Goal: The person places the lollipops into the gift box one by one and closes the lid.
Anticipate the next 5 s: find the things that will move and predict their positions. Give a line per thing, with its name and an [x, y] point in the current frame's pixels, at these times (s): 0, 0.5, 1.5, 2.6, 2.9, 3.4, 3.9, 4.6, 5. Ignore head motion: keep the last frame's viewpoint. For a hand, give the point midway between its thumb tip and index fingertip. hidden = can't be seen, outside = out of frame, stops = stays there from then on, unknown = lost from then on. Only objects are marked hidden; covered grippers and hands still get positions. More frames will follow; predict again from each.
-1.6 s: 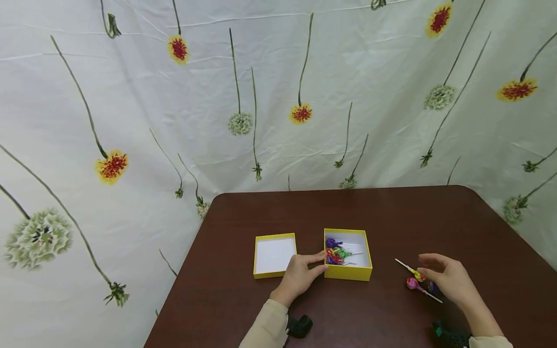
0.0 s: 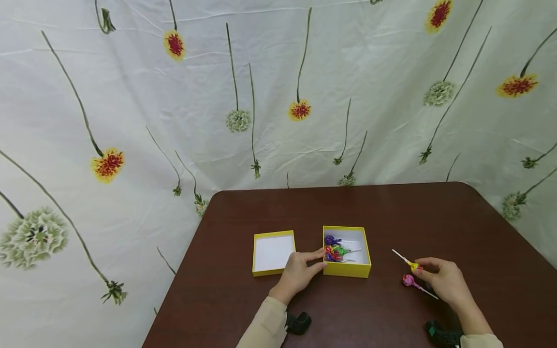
yellow lollipop: [415, 267] [416, 264] [398, 248] [358, 240] [347, 241] [335, 243] [331, 245] stops
right hand: [401, 266] [402, 263] [383, 244] [347, 239] [335, 240] [323, 242] [319, 243] [318, 246] [334, 246]

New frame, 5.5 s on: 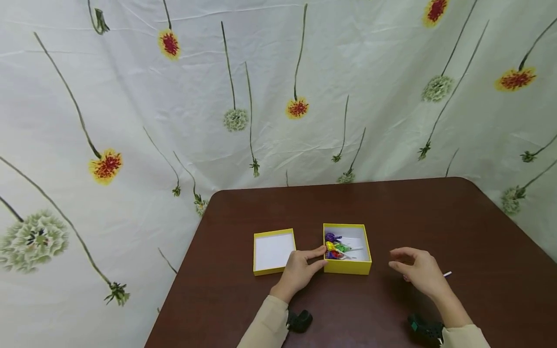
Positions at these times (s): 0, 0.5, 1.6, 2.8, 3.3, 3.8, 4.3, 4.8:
pink lollipop: [406, 278] [407, 276] [406, 272] [369, 250] [348, 244] [336, 248] stops
right hand: [376, 258] [390, 271] [390, 270] [356, 249] [336, 244] [322, 247] stops

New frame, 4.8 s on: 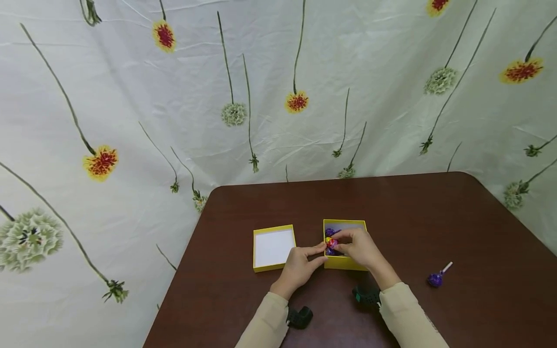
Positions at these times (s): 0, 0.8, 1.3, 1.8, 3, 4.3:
pink lollipop: [333, 244] [334, 245] [337, 249] [341, 252] stops
purple lollipop: [435, 279] [435, 279] [435, 279] [435, 279] [442, 279] [422, 272]
right hand: [321, 243] [321, 243] [327, 240] [352, 244] [424, 273] [406, 271]

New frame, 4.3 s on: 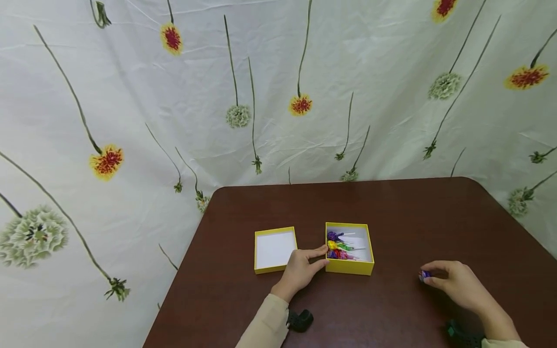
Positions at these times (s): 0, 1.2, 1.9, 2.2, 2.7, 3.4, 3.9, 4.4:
purple lollipop: [425, 276] [370, 248] [345, 238] [341, 238] stops
left hand: [318, 253] [318, 254] [318, 253] [318, 254] [318, 253] [318, 254] [318, 254] [297, 249]
right hand: [408, 275] [357, 247] [335, 237] [331, 236] [325, 236] [326, 237] [327, 233] [301, 238]

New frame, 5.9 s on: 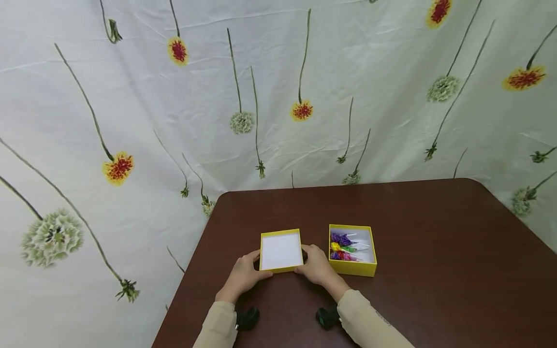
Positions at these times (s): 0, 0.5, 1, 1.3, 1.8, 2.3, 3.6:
yellow gift box lid: [281, 251] [287, 237] [312, 231] [325, 223] [332, 213] [345, 219] [353, 241]
left hand: [258, 260] [263, 249] [287, 238] [297, 228] [300, 219] [309, 223] [323, 246]
right hand: [285, 257] [292, 244] [317, 234] [335, 221] [346, 209] [354, 216] [356, 244]

